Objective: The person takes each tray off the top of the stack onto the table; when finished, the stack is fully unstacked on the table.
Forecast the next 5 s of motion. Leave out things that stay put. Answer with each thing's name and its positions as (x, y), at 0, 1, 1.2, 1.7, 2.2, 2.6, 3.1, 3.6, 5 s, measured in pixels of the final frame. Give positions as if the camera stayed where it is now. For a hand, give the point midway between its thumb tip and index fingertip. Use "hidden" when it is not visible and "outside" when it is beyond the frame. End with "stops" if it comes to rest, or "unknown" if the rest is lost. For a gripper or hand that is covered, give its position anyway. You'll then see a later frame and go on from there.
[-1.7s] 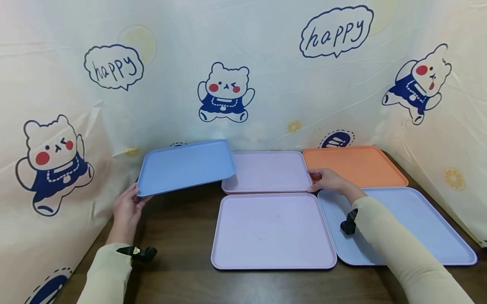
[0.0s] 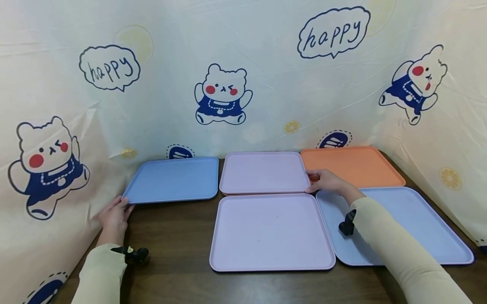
left hand: (118, 197) (127, 195) (127, 196) (129, 188) (163, 179) (195, 175) (213, 175) stops

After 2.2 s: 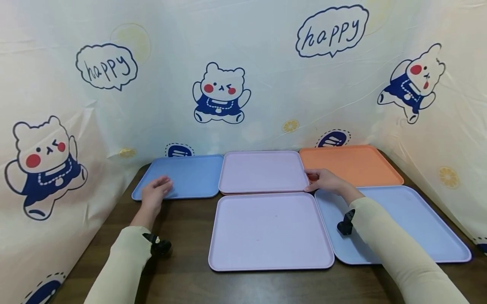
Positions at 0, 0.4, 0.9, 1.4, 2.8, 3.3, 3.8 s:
lavender plastic tray: (263, 171) (263, 171) (263, 171) (263, 171) (262, 170) (258, 170) (244, 171)
left hand: (161, 179) (193, 174) (211, 174) (215, 177) (214, 175) (207, 174) (192, 177)

